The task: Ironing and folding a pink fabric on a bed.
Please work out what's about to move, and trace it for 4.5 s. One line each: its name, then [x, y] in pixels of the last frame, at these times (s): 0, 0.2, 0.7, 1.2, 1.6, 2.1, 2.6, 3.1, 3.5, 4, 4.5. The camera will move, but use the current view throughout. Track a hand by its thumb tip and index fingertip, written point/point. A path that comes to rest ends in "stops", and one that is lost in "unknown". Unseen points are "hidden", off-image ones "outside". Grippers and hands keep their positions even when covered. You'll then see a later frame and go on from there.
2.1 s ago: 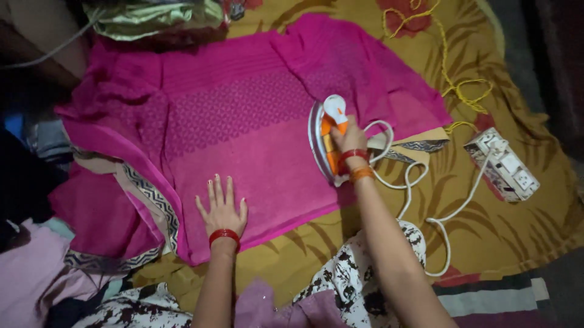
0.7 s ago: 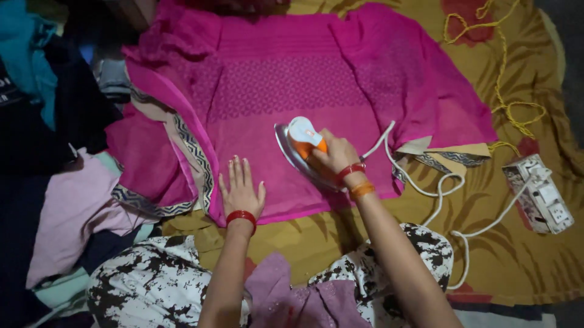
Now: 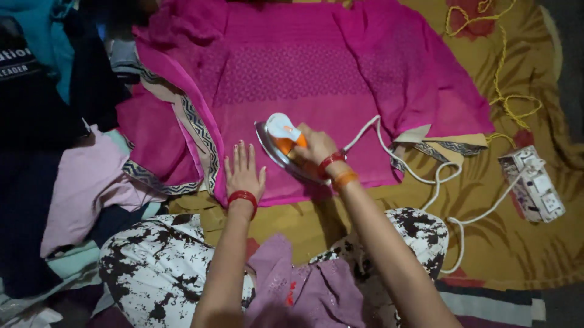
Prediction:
orange and white electric iron: [287, 148] [287, 161] [277, 136] [264, 145] [268, 171] [266, 141] [269, 147] [284, 164] [289, 120] [317, 145] [334, 122]
left hand: [264, 167]/[248, 144] [261, 169]/[246, 146] [256, 191]/[240, 153] [254, 190]/[237, 153] [248, 171]/[241, 150] [248, 174]/[239, 147] [246, 171]/[244, 143] [255, 166]/[254, 143] [268, 165]/[257, 142] [290, 154]/[280, 133] [292, 159]/[282, 136]
right hand: [294, 147]/[298, 133] [294, 159]/[300, 145] [279, 132]/[289, 122] [262, 140]/[277, 131] [263, 163]/[269, 151] [261, 132]/[273, 123] [266, 133]/[277, 123] [282, 152]/[292, 146] [287, 111]/[299, 107] [318, 134]/[328, 132] [335, 112]/[345, 111]

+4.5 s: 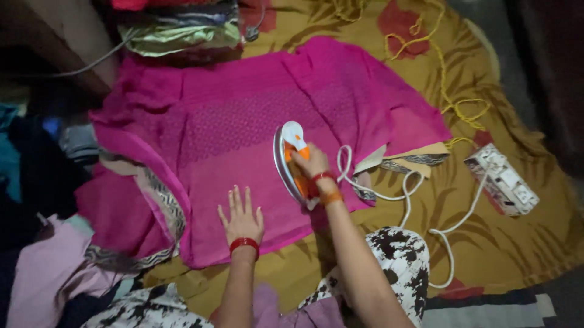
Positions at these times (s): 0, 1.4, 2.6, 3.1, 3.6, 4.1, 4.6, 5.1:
orange and white electric iron: [296, 162] [347, 157] [300, 139] [276, 175] [261, 139] [252, 177] [279, 140] [328, 153]
right hand: [293, 153]/[304, 149] [353, 149]/[360, 144] [305, 134]/[310, 124] [285, 171]/[289, 161] [267, 135]/[271, 124] [264, 173]/[264, 161] [287, 134]/[292, 125] [335, 148]/[342, 141]

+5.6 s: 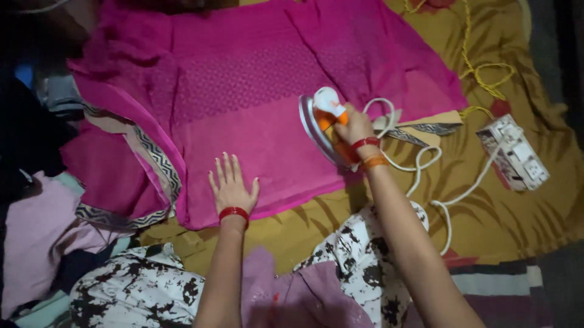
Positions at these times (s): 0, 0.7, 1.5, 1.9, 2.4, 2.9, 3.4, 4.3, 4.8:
orange and white electric iron: [328, 128] [304, 169] [317, 172] [294, 182] [294, 165] [268, 174] [258, 183] [238, 176] [245, 152]
left hand: [256, 180]/[232, 155] [252, 193]/[225, 165] [249, 201]/[223, 165] [244, 205]/[224, 166] [245, 206]/[222, 167] [244, 205]/[220, 166] [233, 188]/[212, 165] [221, 184]/[208, 160] [232, 184]/[222, 160]
right hand: [337, 124]/[343, 111] [309, 169]/[302, 157] [322, 168]/[314, 159] [299, 173]/[293, 169] [303, 157]/[300, 149] [270, 171]/[278, 154] [254, 175]/[263, 158] [239, 168]/[245, 148] [245, 143]/[253, 130]

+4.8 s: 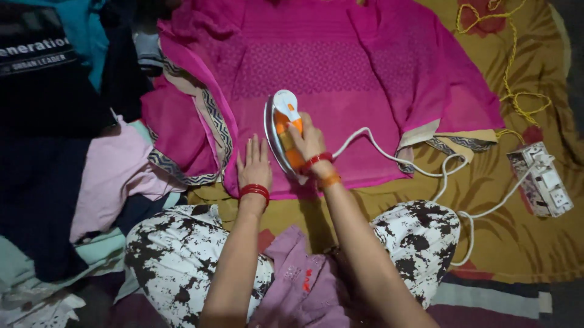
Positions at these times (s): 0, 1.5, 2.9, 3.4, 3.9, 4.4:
orange and white electric iron: [287, 134] [354, 117] [399, 134] [408, 160] [477, 182] outside
left hand: [267, 164]/[262, 139] [301, 150]/[292, 127] [294, 161]/[284, 138] [290, 160]/[280, 137] [295, 154]/[282, 133] [453, 181]/[460, 154]
right hand: [289, 125]/[298, 114] [359, 105]/[369, 102] [405, 133]/[417, 126] [416, 162]/[423, 152] [475, 191]/[493, 189] [571, 227]/outside

